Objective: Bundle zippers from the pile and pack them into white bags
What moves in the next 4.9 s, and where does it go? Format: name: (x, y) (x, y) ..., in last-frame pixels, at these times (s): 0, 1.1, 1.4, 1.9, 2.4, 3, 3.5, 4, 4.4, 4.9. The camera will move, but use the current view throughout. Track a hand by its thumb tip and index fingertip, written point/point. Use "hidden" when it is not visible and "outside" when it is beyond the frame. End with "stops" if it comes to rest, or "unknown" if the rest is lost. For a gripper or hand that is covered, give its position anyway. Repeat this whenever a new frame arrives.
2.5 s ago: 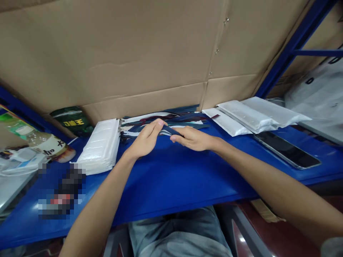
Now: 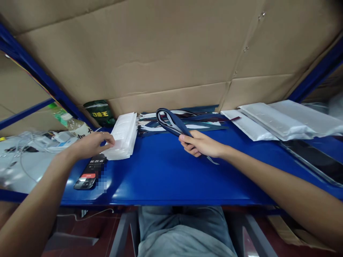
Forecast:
folded bundle of zippers: (181, 131) (197, 126) (200, 135) (199, 139) (198, 142) (195, 144) (186, 136) (184, 141) (196, 141) (195, 141)
white padded bag: (122, 133) (154, 128) (150, 131) (144, 133) (148, 141) (153, 143) (142, 145) (152, 147) (166, 145) (165, 146)
left hand: (113, 146)/(115, 145) (171, 133)/(172, 135) (171, 134)/(173, 133) (177, 135)/(177, 137) (178, 156)/(176, 129) (179, 153)/(180, 140) (175, 145)/(173, 140) (179, 149)/(180, 137) (180, 149)/(174, 141) (183, 150)/(177, 139)
right hand: (179, 136)/(189, 144) (202, 136)/(211, 139) (203, 144)/(213, 144) (200, 147)/(211, 147) (202, 146)/(212, 146) (196, 150)/(205, 151) (197, 143)/(197, 143) (183, 145)/(188, 149) (190, 142)/(196, 146) (197, 145)/(195, 142)

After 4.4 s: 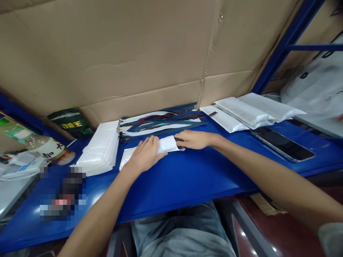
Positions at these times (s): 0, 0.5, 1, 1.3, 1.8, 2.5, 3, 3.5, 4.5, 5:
white padded bag: (150, 151) (149, 152) (147, 154) (148, 153) (149, 153) (149, 154) (149, 154) (148, 155) (144, 156) (143, 156)
left hand: (165, 153)/(158, 146) (168, 154)/(161, 143) (170, 156)/(163, 141) (169, 150)/(164, 139) (168, 148)/(165, 141) (167, 147)/(166, 140) (170, 150)/(168, 139) (170, 150)/(167, 139) (169, 152)/(166, 136) (168, 155)/(173, 152)
right hand: (174, 145)/(180, 147) (180, 146)/(178, 144) (174, 150)/(171, 150) (182, 143)/(177, 144) (178, 153)/(176, 150) (179, 149)/(176, 147) (177, 152)/(179, 148) (174, 149)/(182, 147) (169, 149)/(167, 143) (176, 146)/(166, 146)

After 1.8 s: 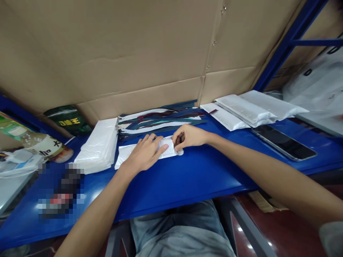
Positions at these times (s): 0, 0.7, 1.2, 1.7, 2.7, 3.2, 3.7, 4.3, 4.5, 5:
white padded bag: (147, 151) (147, 152) (148, 152) (147, 153) (142, 154) (142, 154) (138, 146) (169, 127) (171, 127) hidden
left hand: (167, 146)/(164, 139) (166, 145)/(166, 138) (169, 148)/(167, 137) (169, 149)/(167, 137) (168, 150)/(165, 134) (167, 154)/(172, 150) (158, 136)/(159, 130) (169, 141)/(161, 132) (170, 142)/(163, 134) (176, 154)/(172, 154)
right hand: (177, 151)/(175, 149) (178, 147)/(175, 145) (176, 150)/(179, 147) (173, 147)/(182, 145) (169, 147)/(167, 141) (176, 144)/(166, 144) (168, 143)/(165, 142) (186, 103)/(186, 109) (187, 102)/(186, 108) unknown

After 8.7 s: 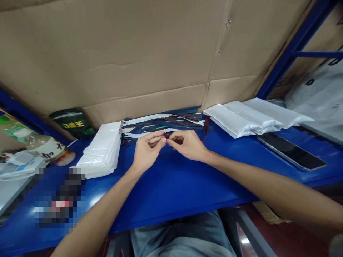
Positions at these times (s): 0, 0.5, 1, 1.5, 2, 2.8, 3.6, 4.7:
dark red zipper: (186, 139) (181, 139) (150, 124) (152, 160) (146, 179) (168, 140) (168, 149) (168, 149)
white zipper: (163, 130) (163, 130) (163, 130) (163, 130) (163, 130) (163, 130) (163, 130) (168, 140)
left hand: (169, 140)/(167, 135) (153, 133)/(152, 136) (106, 125)/(103, 125) (151, 138)/(150, 139) (167, 151)/(168, 153) (127, 146)/(120, 151) (121, 138)/(124, 138) (166, 143)/(168, 143)
right hand: (168, 142)/(170, 147) (173, 137)/(175, 142) (198, 123)/(197, 125) (187, 133)/(184, 133) (174, 147)/(171, 146) (215, 134)/(212, 132) (179, 142)/(183, 143) (168, 143)/(166, 143)

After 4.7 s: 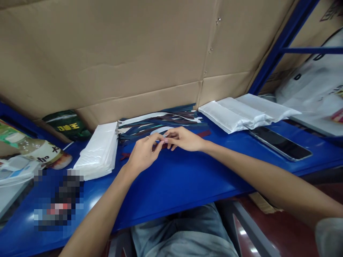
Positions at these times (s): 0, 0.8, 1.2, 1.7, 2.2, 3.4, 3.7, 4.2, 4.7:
white zipper: (163, 138) (159, 130) (158, 120) (160, 132) (143, 140) (164, 146) (167, 145) stops
navy blue zipper: hidden hidden hidden hidden hidden (157, 128) (157, 128) (157, 128) (171, 140)
left hand: (162, 142)/(164, 141) (145, 129)/(144, 132) (112, 124)/(110, 125) (147, 134)/(145, 134) (165, 146)/(166, 149) (122, 156)/(118, 157) (125, 150)/(119, 153) (124, 145)/(126, 143) (161, 142)/(160, 143)
right hand: (164, 141)/(162, 142) (174, 129)/(174, 133) (202, 114)/(199, 112) (186, 126)/(185, 128) (172, 145)/(169, 147) (213, 129)/(211, 130) (203, 128)/(209, 128) (197, 130)/(202, 130) (168, 147)/(168, 146)

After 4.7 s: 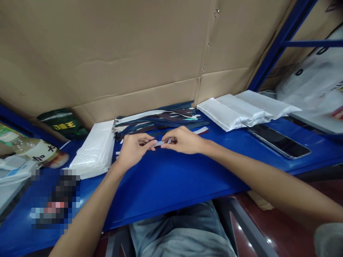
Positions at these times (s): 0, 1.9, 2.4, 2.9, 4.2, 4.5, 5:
navy blue zipper: (167, 138) (148, 123) (128, 140) (126, 141) (165, 141) (163, 142) (163, 142)
right hand: (163, 146)/(164, 145) (189, 119)/(190, 121) (166, 143)/(162, 141) (164, 143)/(160, 142) (211, 128)/(212, 128) (202, 122)/(209, 121) (188, 126)/(195, 125)

